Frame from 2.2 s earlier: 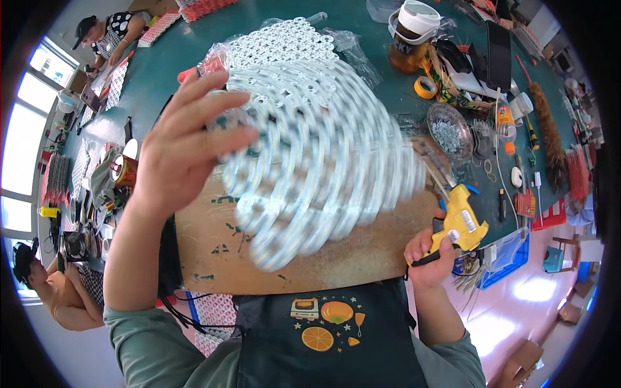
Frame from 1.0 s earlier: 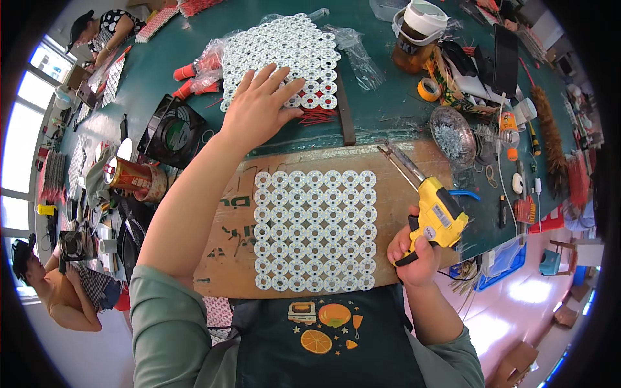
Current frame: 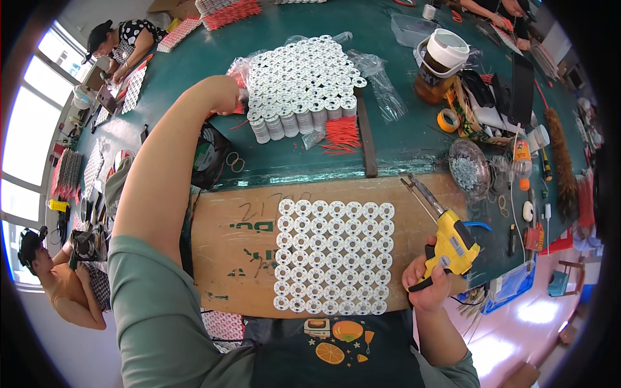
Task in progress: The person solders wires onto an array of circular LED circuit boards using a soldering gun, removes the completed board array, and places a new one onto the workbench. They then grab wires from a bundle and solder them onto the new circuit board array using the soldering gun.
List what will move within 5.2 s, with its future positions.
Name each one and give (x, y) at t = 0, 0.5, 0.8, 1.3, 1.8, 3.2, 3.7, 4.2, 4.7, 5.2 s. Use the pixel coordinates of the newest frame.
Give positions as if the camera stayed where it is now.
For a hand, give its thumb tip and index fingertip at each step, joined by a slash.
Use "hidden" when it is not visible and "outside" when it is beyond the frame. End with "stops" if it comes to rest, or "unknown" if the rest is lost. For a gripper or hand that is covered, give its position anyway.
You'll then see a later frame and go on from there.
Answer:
yellow soldering gun: (454, 242) (486, 228) (489, 198) (488, 212) stops
thick bundle of red wires: hidden hidden (234, 68) (321, 218) (363, 265) (361, 230) (368, 233) (349, 192) (351, 145) (349, 150)
tan rubber band: hidden hidden hidden (325, 219) hidden (359, 232) (366, 237) (438, 164) hidden hidden
left hand: (221, 114)/(228, 110) (226, 114)/(231, 102) (231, 84)/(239, 62) (312, 231)/(307, 201) (360, 276)/(367, 236) (370, 259)/(371, 254) (383, 253)/(384, 252) (342, 218)/(337, 207) (333, 154)/(333, 139) (331, 170)/(334, 140)
right hand: (440, 268)/(428, 237) (487, 243)/(460, 224) (487, 202)/(474, 210) (465, 255)/(493, 233) (376, 248)/(383, 247) (379, 240)/(381, 234) (386, 243)/(391, 236) (431, 179)/(437, 173) (352, 181)/(355, 176) (355, 188)/(360, 184)

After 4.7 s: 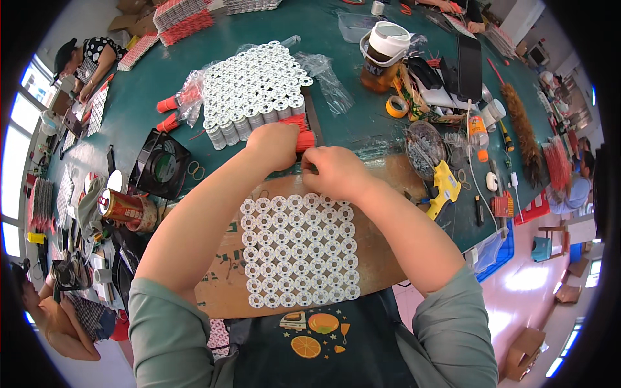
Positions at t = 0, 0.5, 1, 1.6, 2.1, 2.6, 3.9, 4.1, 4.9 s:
yellow soldering gun: (445, 184) (445, 184) (445, 184) (445, 184) (445, 184) (445, 184) (447, 184) (447, 184) (461, 187)
left hand: (287, 153)/(287, 138) (287, 167)/(287, 139) (295, 159)/(303, 131) (294, 159)/(303, 133) (296, 155)/(289, 126) (259, 130)/(264, 117) (313, 170)/(312, 137) (314, 171)/(310, 137) (324, 171)/(302, 125)
right hand: (307, 175)/(310, 170) (311, 181)/(315, 177) (346, 198)/(351, 191) (504, 243)/(507, 239) (501, 232)/(503, 227) (462, 211)/(456, 211) (447, 204)/(440, 205) (449, 206)/(442, 206) (467, 210)/(451, 202)

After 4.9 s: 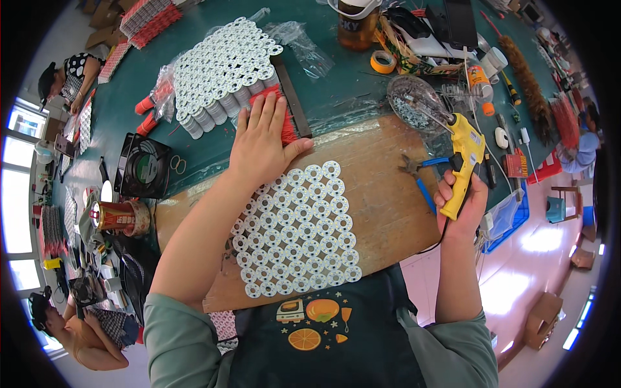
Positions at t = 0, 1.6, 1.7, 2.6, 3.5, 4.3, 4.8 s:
yellow soldering gun: (467, 145) hidden hidden (442, 160) stops
left hand: (309, 142)/(278, 97) (236, 107)/(246, 93) (238, 107)/(248, 93) (281, 141)/(281, 131) (269, 128)/(268, 126) (223, 151)/(222, 148) (205, 148)/(204, 147)

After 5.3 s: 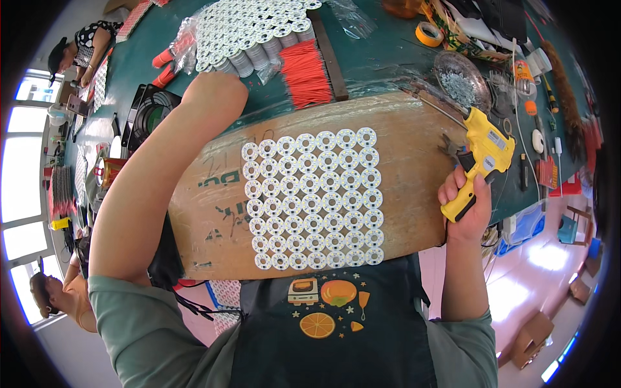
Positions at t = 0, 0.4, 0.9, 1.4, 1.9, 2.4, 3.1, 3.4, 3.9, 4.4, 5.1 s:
yellow soldering gun: (488, 145) (483, 150) (378, 144) (366, 167) (361, 164) (360, 164) (368, 175) (368, 176) (368, 176) (370, 173) (371, 195)
small bunch of red wires: (249, 115) (244, 120) (248, 153) (256, 155) (256, 155) (256, 155) (262, 160) (261, 159) (261, 159) (261, 159) (253, 176)
left hand: (230, 101)/(225, 101) (236, 132)/(238, 119) (240, 159)/(239, 151) (247, 169)/(247, 155) (247, 168)/(247, 154) (246, 170)/(248, 154) (250, 175)/(252, 158) (249, 173)/(251, 157) (250, 173)/(252, 156) (248, 175)/(252, 157) (243, 187)/(243, 171)
right hand: (480, 175)/(468, 150) (480, 183)/(457, 146) (370, 212)/(361, 170) (344, 217)/(344, 178) (342, 214)/(345, 184) (339, 217)/(339, 179) (344, 225)/(346, 186) (343, 223)/(347, 192) (346, 223)/(348, 194) (347, 222)/(345, 184) (344, 244)/(346, 200)

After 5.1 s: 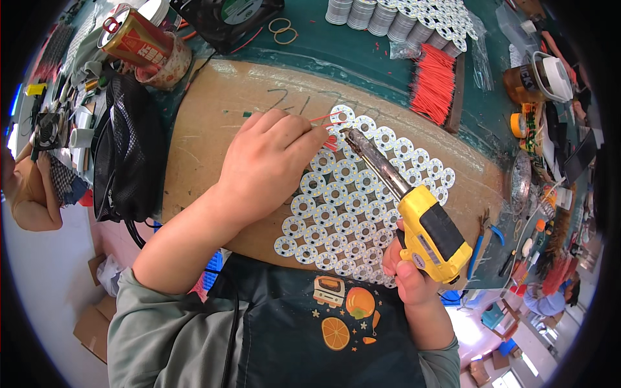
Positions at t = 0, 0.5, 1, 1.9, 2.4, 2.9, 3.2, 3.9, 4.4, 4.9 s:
yellow soldering gun: (433, 233) (429, 228) (428, 226) (431, 238) (431, 238) (430, 238) (429, 235) (447, 227) (423, 245) (420, 243)
small bunch of red wires: (330, 145) (331, 147) (331, 147) (336, 157) (335, 156) (335, 156) (336, 155) (332, 149) (327, 158) (327, 159)
left hand: (306, 148)/(323, 132) (303, 152)/(324, 137) (304, 151)/(323, 136) (307, 162)/(330, 144) (309, 160)/(328, 146) (307, 158)/(329, 145) (308, 159)/(328, 145) (312, 152)/(327, 135) (302, 161)/(318, 149) (301, 163)/(318, 150)
right hand: (391, 267)/(397, 219) (387, 263)/(393, 227) (389, 260)/(394, 225) (391, 272)/(396, 227) (390, 273)/(394, 229) (389, 271)/(393, 234) (388, 270)/(393, 237) (412, 260)/(411, 213) (381, 279)/(387, 237) (379, 276)/(385, 241)

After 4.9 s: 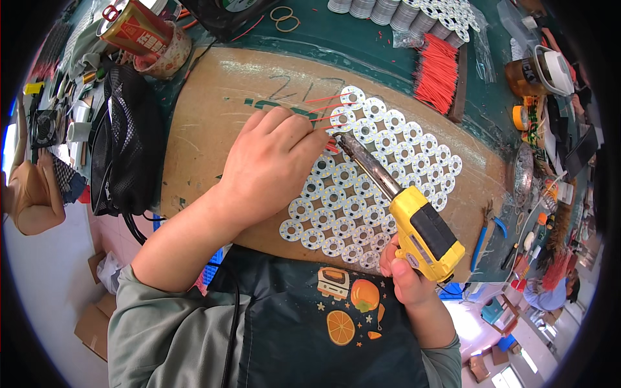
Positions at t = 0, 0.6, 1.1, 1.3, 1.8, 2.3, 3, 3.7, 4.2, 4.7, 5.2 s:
yellow soldering gun: (425, 233) (439, 243) (427, 245) (427, 245) (425, 244) (429, 263) (414, 258) (418, 257) (427, 252) (418, 264) (414, 265)
small bunch of red wires: (331, 146) (327, 146) (333, 161) (335, 159) (335, 159) (322, 168) (320, 172) (320, 172) (291, 178) (321, 182) (322, 182)
left hand: (304, 151)/(322, 137) (305, 147)/(321, 131) (309, 161)/(328, 148) (309, 162)/(328, 147) (310, 166)/(328, 146) (300, 167)/(316, 153) (299, 172)/(312, 163) (297, 174)/(311, 163) (272, 179)/(284, 166) (302, 181)/(311, 173) (299, 181)/(311, 174)
right hand: (384, 266)/(390, 232) (396, 278)/(402, 224) (388, 278)/(393, 231) (387, 277)/(392, 238) (385, 276)/(390, 239) (384, 298)/(389, 273) (378, 286)/(382, 277) (379, 288)/(381, 276) (390, 289)/(389, 236) (381, 293)/(385, 276) (378, 293)/(382, 286)

